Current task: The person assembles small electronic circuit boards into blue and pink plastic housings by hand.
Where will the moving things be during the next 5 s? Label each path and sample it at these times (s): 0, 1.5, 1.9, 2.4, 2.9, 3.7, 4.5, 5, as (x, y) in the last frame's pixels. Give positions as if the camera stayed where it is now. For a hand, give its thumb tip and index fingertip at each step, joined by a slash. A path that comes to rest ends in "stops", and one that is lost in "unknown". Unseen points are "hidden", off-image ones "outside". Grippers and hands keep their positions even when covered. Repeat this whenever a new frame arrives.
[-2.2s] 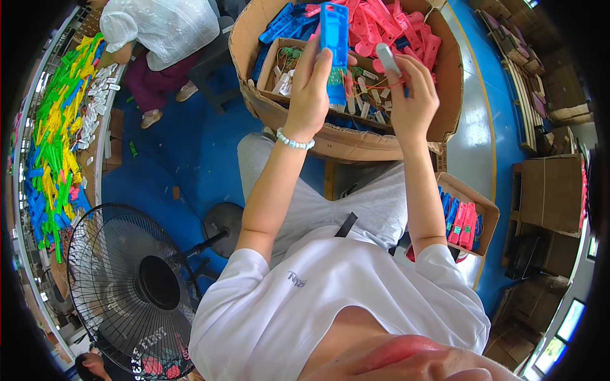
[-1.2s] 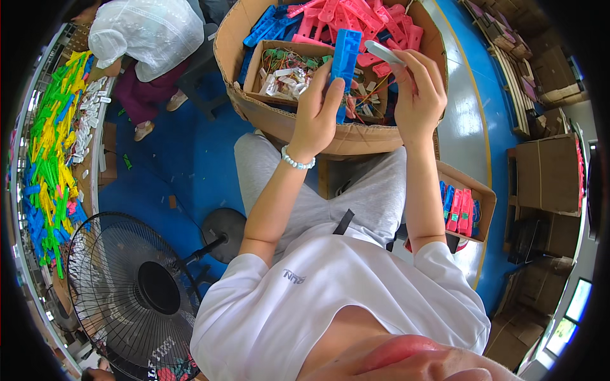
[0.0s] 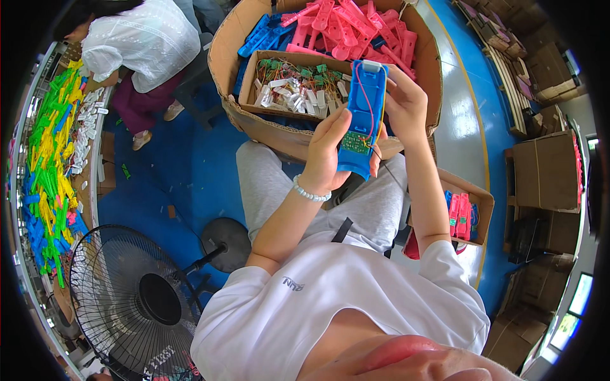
blue plastic housing: (363, 119) (477, 218) (467, 220) stops
green circuit board with wired white part: (356, 143) (469, 230) (461, 230) hidden hidden hidden hidden hidden
pink plastic housing: hidden hidden hidden hidden (395, 58) (286, 112) (250, 129) (253, 62)
green circuit board with wired white part: hidden hidden hidden hidden hidden hidden (312, 63) (325, 36)
left hand: (340, 105)/(375, 116) (339, 128)/(341, 117) (342, 132)/(343, 123) (326, 123)/(321, 116) (335, 131)/(334, 122) (304, 126)/(303, 100) (270, 141)/(265, 115) (291, 68)/(271, 56)
right hand: (373, 85)/(371, 69) (479, 209)/(483, 205) (465, 215)/(468, 212) (478, 134)/(477, 127) (410, 69)/(408, 67) (330, 58)/(315, 45) (312, 67)/(308, 59) (340, 33)/(322, 24)

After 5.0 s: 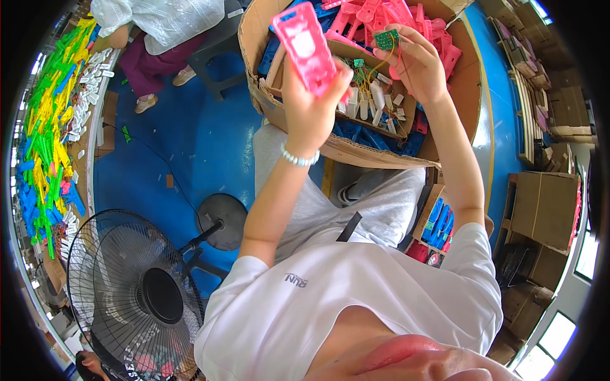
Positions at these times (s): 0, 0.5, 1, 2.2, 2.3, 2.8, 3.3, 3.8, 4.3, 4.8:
pink plastic housing: (306, 51) (364, 56) (373, 63) (412, 88) (412, 95) (421, 100) (424, 101) (426, 87) (400, 113) (411, 156)
green circuit board with wired white part: (386, 40) (409, 90) (419, 101) (407, 114) (407, 122) (417, 129) (420, 125) (415, 105) (392, 139) (397, 178)
left hand: (351, 71)/(328, 50) (398, 92)/(385, 59) (407, 100)/(390, 73) (393, 102)/(392, 65) (396, 106)/(396, 71) (402, 115)/(403, 79) (413, 114)/(409, 76) (422, 112)/(419, 49) (392, 106)/(401, 84) (404, 150)/(412, 140)
right hand: (403, 43)/(386, 27) (423, 83)/(416, 73) (433, 103)/(432, 92) (425, 112)/(423, 99) (431, 110)/(429, 94) (428, 129)/(434, 113) (434, 120)/(442, 106) (389, 135)/(379, 130) (459, 102)/(466, 94) (439, 138)/(448, 122)

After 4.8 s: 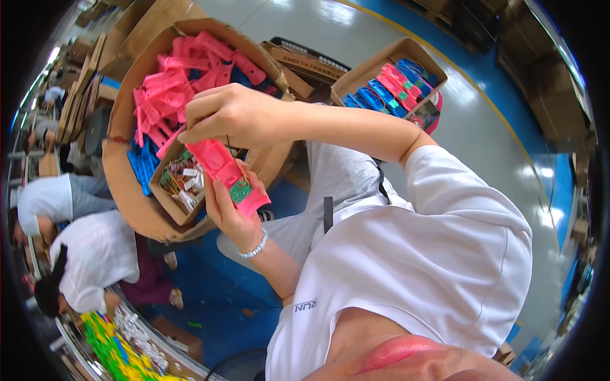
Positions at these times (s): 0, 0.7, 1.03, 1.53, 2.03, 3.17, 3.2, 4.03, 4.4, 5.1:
pink plastic housing: (225, 171) (268, 166) (297, 150) (290, 137) (271, 134) (254, 142) (251, 143) (262, 179) (266, 185) (254, 173)
green circuit board with wired white part: (240, 191) (285, 188) (313, 181) (302, 166) (284, 162) hidden hidden (278, 199) (290, 210) hidden
left hand: (219, 176)/(223, 153) (252, 178)/(266, 146) (282, 166)/(293, 135) (280, 153)/(251, 134) (264, 149)/(252, 129) (249, 166)/(233, 148) (246, 168)/(229, 150) (220, 169)/(223, 157) (222, 175)/(227, 164) (243, 174)/(228, 162)
right hand: (213, 138)/(191, 135) (255, 131)/(242, 126) (290, 122)/(286, 116) (290, 130)/(276, 119) (266, 126)/(255, 112) (259, 147)/(243, 135) (259, 146)/(242, 135) (270, 162)/(255, 158) (268, 169)/(255, 162) (267, 164)/(238, 154)

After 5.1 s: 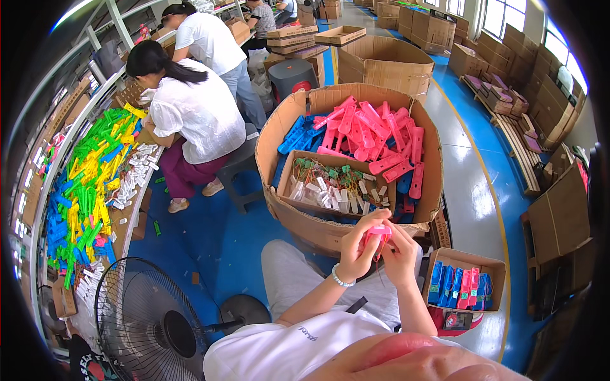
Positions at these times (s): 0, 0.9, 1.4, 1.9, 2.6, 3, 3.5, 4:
pink plastic housing: (377, 239) (417, 240) (473, 280) (437, 283) stops
left hand: (377, 233)/(382, 219) (409, 238)/(418, 223) (409, 249)/(418, 238) (375, 224)/(378, 219) (373, 224)/(375, 217) stops
right hand: (383, 244)/(382, 221) (404, 241)/(411, 229) (472, 280)/(478, 273) (439, 275)/(441, 270) (470, 297)/(473, 295) (460, 301)/(464, 303) (471, 296)/(474, 296) (473, 311)/(477, 308)

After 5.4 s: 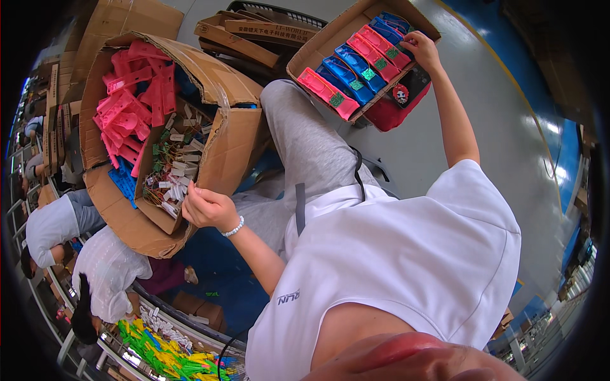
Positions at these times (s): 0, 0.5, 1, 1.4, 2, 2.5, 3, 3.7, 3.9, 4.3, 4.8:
pink plastic housing: hidden hidden hidden hidden hidden (189, 66) (151, 95) (149, 245) (148, 240) (148, 235) (111, 223)
green circuit board with wired white part: hidden hidden hidden hidden hidden hidden hidden (195, 100) (189, 94) (170, 121) (129, 202)
left hand: (194, 188)/(189, 182) (194, 188)/(189, 182) (196, 185)/(192, 178) (195, 187)/(190, 180) (212, 184)/(202, 179) (219, 184)/(206, 177) (194, 203)/(173, 201) (153, 237)/(147, 230) (156, 233)/(149, 224) (158, 225)/(150, 222) (130, 215)/(118, 211)
right hand: (401, 43)/(405, 39) (402, 47)/(405, 42) (408, 51)/(408, 46) (413, 53)/(411, 51) (359, 7)/(357, 3) (182, 76)/(176, 70) (155, 88)/(141, 89) (193, 105)/(198, 97) (194, 101)/(194, 93) (175, 125)/(172, 121) (127, 187)/(124, 189)

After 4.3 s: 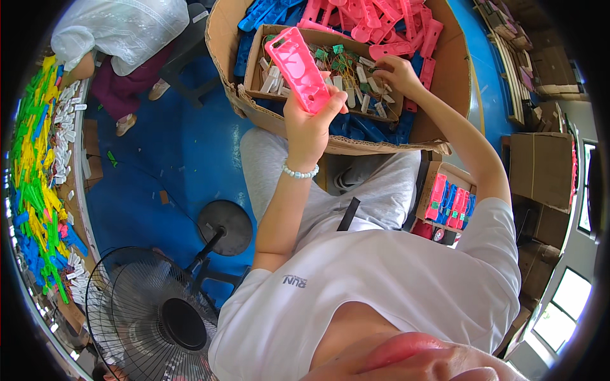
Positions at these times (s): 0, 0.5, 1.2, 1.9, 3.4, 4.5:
pink plastic housing: (299, 70) (367, 27) (411, 24) (440, 57) (428, 108) (420, 119)
green circuit board with wired white part: (379, 67) (401, 69) (441, 74) (428, 95) (421, 141) (405, 150)
left hand: (341, 94)/(326, 75) (395, 72)/(388, 46) (408, 31)/(410, 23) (430, 81)/(427, 34) (421, 97)/(434, 83) (421, 122)/(428, 125)
right hand: (377, 73)/(378, 68) (416, 70)/(412, 64) (461, 81)/(456, 71) (443, 92)/(440, 80) (492, 86)/(502, 84) (419, 82)/(413, 66)

